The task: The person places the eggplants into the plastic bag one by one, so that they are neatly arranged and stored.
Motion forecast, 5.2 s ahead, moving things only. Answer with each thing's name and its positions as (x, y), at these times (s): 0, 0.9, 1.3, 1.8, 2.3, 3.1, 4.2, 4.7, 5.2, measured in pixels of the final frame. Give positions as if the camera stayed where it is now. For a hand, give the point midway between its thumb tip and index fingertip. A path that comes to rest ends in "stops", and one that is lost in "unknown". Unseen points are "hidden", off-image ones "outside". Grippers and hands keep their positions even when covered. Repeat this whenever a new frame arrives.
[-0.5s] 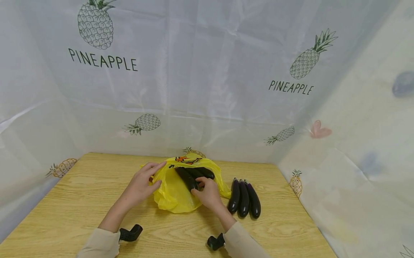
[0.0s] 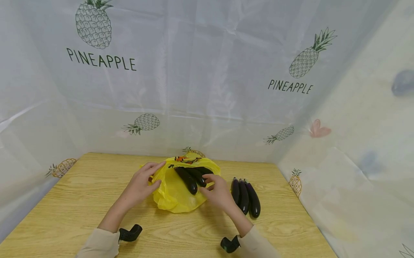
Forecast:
dark purple eggplant: (254, 199) (254, 199) (254, 199) (254, 199) (255, 198) (257, 198) (253, 190) (244, 186) (231, 185)
right hand: (201, 185) (248, 193) (255, 198) (256, 203) (258, 204) (260, 203) (258, 197) (249, 193) (236, 191)

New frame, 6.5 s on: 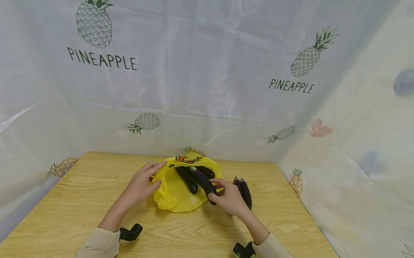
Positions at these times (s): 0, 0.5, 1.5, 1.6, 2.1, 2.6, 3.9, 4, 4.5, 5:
dark purple eggplant: (206, 184) (200, 184) (189, 183) (188, 183) (185, 185) (183, 188) (180, 180) stops
right hand: (209, 190) (203, 190) (192, 192) (191, 192) (188, 193) (186, 196) (184, 189) (184, 189) (186, 189) (201, 188)

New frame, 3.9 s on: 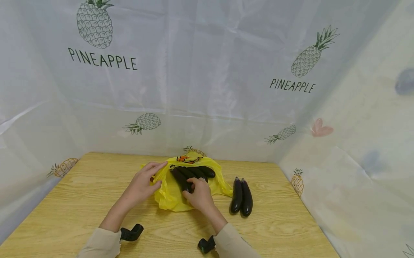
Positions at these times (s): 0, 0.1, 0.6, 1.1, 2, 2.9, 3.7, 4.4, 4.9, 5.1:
dark purple eggplant: (247, 197) (247, 197) (247, 197) (247, 197) (247, 197) (248, 197) (252, 195) (253, 194) (246, 190) (240, 189)
right hand: (185, 189) (185, 189) (187, 189) (202, 187) (245, 198) (249, 202) (255, 201) (257, 200) (251, 197) (245, 197)

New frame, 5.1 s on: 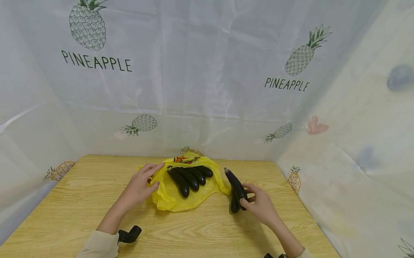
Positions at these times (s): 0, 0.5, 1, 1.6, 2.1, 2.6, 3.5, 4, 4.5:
dark purple eggplant: (237, 188) (223, 189) (206, 189) (190, 188) (183, 188) (178, 190) (175, 192) (172, 187) (171, 184)
right hand: (243, 196) (227, 196) (210, 196) (193, 195) (185, 197) (181, 198) (179, 202) (176, 197) (175, 194)

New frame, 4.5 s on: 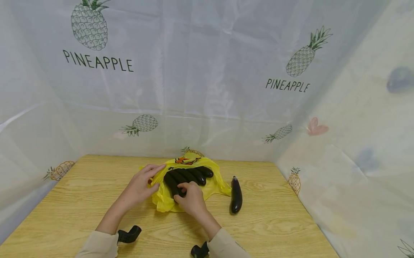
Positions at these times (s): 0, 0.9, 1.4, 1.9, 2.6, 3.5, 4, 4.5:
right hand: (175, 195) (178, 193) (186, 192) (214, 192) (235, 199) (241, 201) (245, 202) (244, 199)

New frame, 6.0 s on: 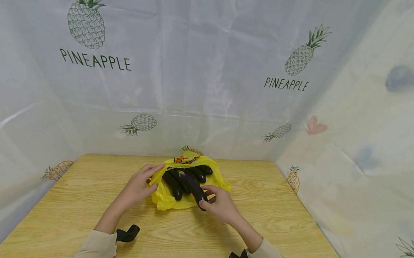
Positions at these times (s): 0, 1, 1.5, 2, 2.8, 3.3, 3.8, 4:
dark purple eggplant: (195, 189) (177, 188) (172, 189) (169, 192) (168, 191) stops
right hand: (200, 198) (181, 197) (174, 197) (172, 198) stops

